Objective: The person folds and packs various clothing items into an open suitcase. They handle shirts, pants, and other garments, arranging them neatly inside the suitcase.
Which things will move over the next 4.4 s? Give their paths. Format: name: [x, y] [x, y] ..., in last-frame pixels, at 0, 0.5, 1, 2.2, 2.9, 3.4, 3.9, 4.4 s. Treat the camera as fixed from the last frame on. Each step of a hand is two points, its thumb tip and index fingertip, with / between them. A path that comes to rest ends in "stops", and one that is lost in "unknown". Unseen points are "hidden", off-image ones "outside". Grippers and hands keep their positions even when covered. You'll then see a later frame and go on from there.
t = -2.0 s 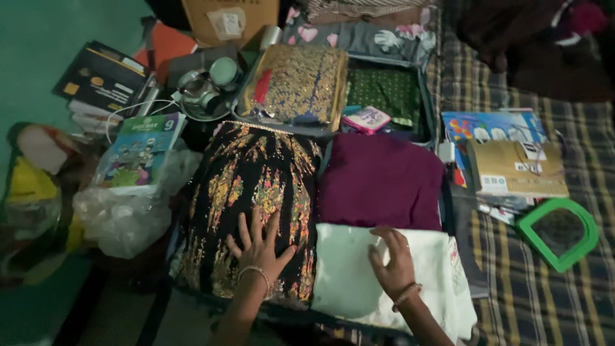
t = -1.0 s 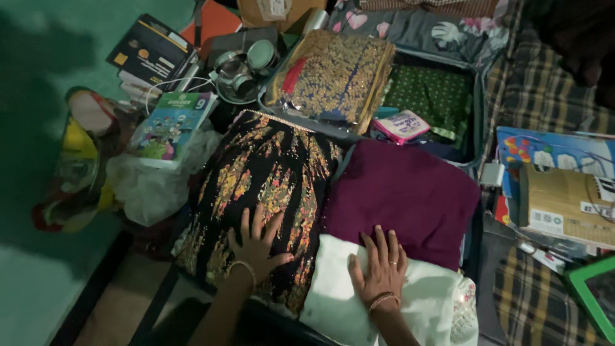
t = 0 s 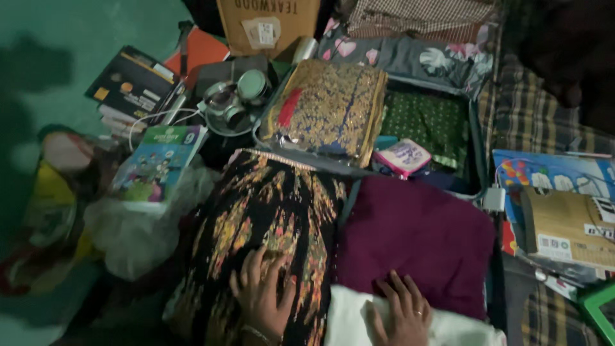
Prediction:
gold and blue saree in clear cover: [325, 111] [325, 99] [328, 110] [348, 132] [295, 245] stops
left hand: [296, 278]/[287, 251] [292, 128]/[264, 115] [287, 124]/[262, 124] [283, 92]/[285, 90] [182, 301]/[182, 285] [235, 247]/[209, 217] [280, 235]/[263, 204] [287, 179]/[275, 150]
right hand: [374, 302]/[385, 281] [360, 148]/[380, 133] [350, 152]/[379, 139] [425, 151]/[420, 161] [366, 324]/[376, 301] [346, 273]/[368, 232] [327, 260]/[339, 233] [331, 127]/[328, 122]

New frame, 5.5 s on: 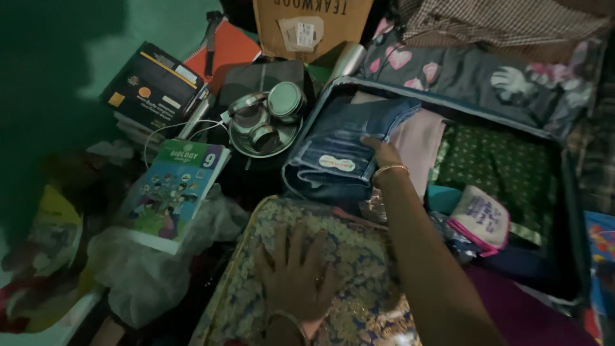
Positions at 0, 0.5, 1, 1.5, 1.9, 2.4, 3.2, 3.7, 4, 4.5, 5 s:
folded blue jeans: [351, 142] [445, 180] [358, 289] [340, 289] [336, 302] [314, 285] stops
folded pale pink satin cloth: [415, 142] [415, 142] [415, 142] [415, 142] [415, 142] [415, 142] [415, 142] [393, 136] [389, 138] [386, 139] [389, 124]
left hand: [330, 264]/[320, 231] [319, 250]/[313, 219] [306, 282]/[332, 255] [308, 319]/[291, 247] [317, 306]/[289, 246] [383, 268]/[365, 225] [400, 170]/[386, 146] [383, 173]/[365, 153] [381, 170]/[365, 152] [380, 170]/[365, 152] [378, 177]/[378, 166]
right hand: [363, 136]/[360, 138] [512, 171]/[501, 160] outside/[348, 334] [375, 345]/[417, 302] outside/[412, 339] outside [476, 206]/[471, 197] [415, 160]/[429, 166] [412, 156]/[422, 163] [412, 162]/[413, 156] [417, 120]/[414, 116]

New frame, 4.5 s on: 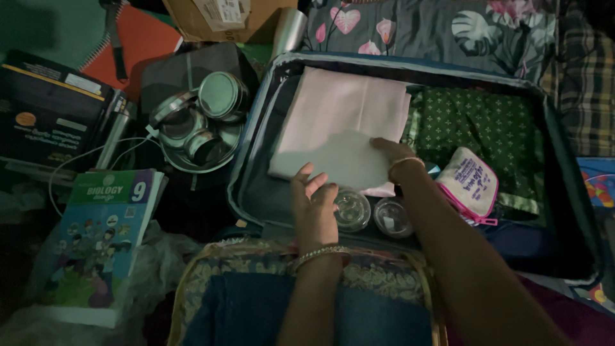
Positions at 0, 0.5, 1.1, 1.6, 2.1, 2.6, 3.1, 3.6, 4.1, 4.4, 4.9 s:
folded pale pink satin cloth: [341, 130] [339, 115] [536, 310] [483, 321] [481, 319] [477, 310] stops
left hand: [331, 184]/[311, 164] [332, 190]/[332, 175] [412, 290]/[451, 278] outside/[438, 332] outside outside outside outside outside outside outside
right hand: [373, 152]/[374, 144] [365, 109]/[363, 103] outside outside outside outside outside outside outside [425, 337]/[433, 298] [334, 162]/[341, 140]

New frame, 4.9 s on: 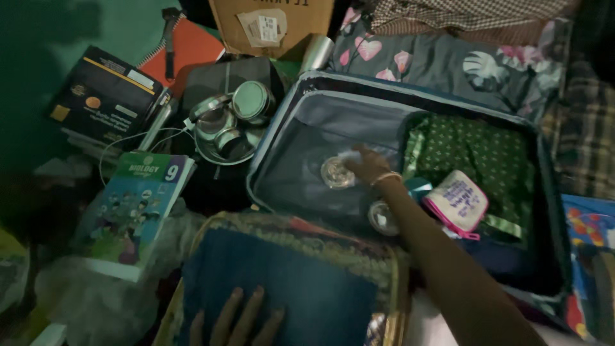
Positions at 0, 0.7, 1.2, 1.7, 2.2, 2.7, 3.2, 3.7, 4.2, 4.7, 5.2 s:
folded pale pink satin cloth: [447, 322] [447, 322] [447, 322] [447, 322] [447, 322] [446, 306] [445, 301] [447, 303] [459, 313] [488, 340] outside
small round clear plastic container: [337, 172] [394, 181] [429, 233] [439, 229] [448, 217] stops
left hand: [282, 338]/[278, 308] [271, 335]/[269, 299] [266, 339]/[267, 295] [273, 319]/[274, 276] [295, 305]/[295, 268] outside outside outside outside outside outside
right hand: [346, 167]/[355, 149] [389, 197]/[385, 160] [436, 241]/[436, 213] [452, 232]/[461, 203] outside outside outside outside outside outside outside

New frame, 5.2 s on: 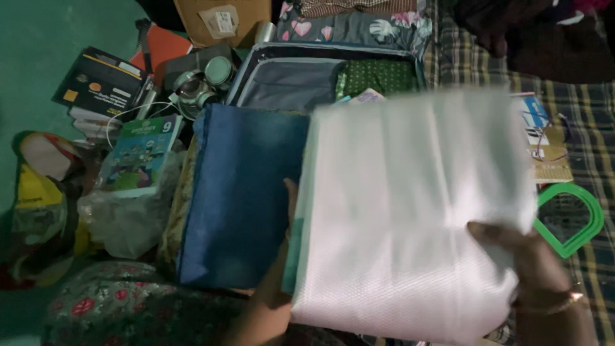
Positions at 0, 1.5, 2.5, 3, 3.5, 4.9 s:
folded blue jeans: [242, 197] [242, 197] [242, 197] [242, 197] [262, 184] [287, 62]
folded pale pink satin cloth: [408, 219] [298, 103] [286, 68] stops
left hand: [327, 179]/[342, 177] [257, 88]/[253, 83] [294, 110]/[291, 96] [284, 156]/[275, 131] [228, 191]/[200, 179] [246, 109]/[229, 95]
right hand: [471, 231]/[481, 201] [335, 93]/[335, 102] [356, 110]/[352, 105] [365, 207]/[358, 201] [296, 187]/[306, 181] [309, 106]/[315, 96]

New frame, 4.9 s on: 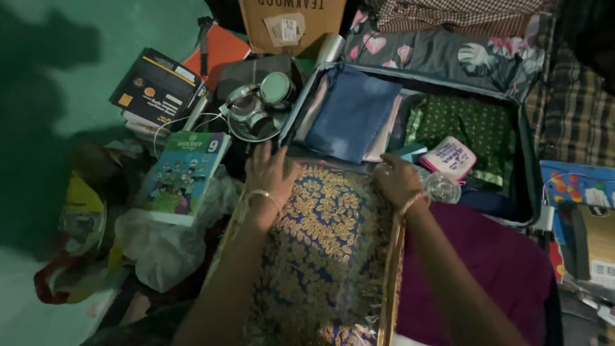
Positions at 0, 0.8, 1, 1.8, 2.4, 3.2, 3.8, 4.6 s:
gold and blue saree in clear cover: [315, 255] [312, 270] [314, 264] [355, 182] [356, 119] [356, 114] stops
left hand: [298, 166]/[281, 145] [235, 266]/[229, 264] [240, 275]/[238, 269] [300, 143]/[296, 142] [331, 149]/[319, 106] [333, 149]/[320, 104] [332, 150]/[349, 113] [410, 196]/[404, 175]
right hand: [377, 169]/[386, 155] [387, 296]/[419, 277] [384, 298]/[413, 286] [419, 163]/[421, 167] [375, 129]/[388, 107] [361, 131]/[374, 109] [347, 145]/[366, 112] [415, 200]/[416, 176]

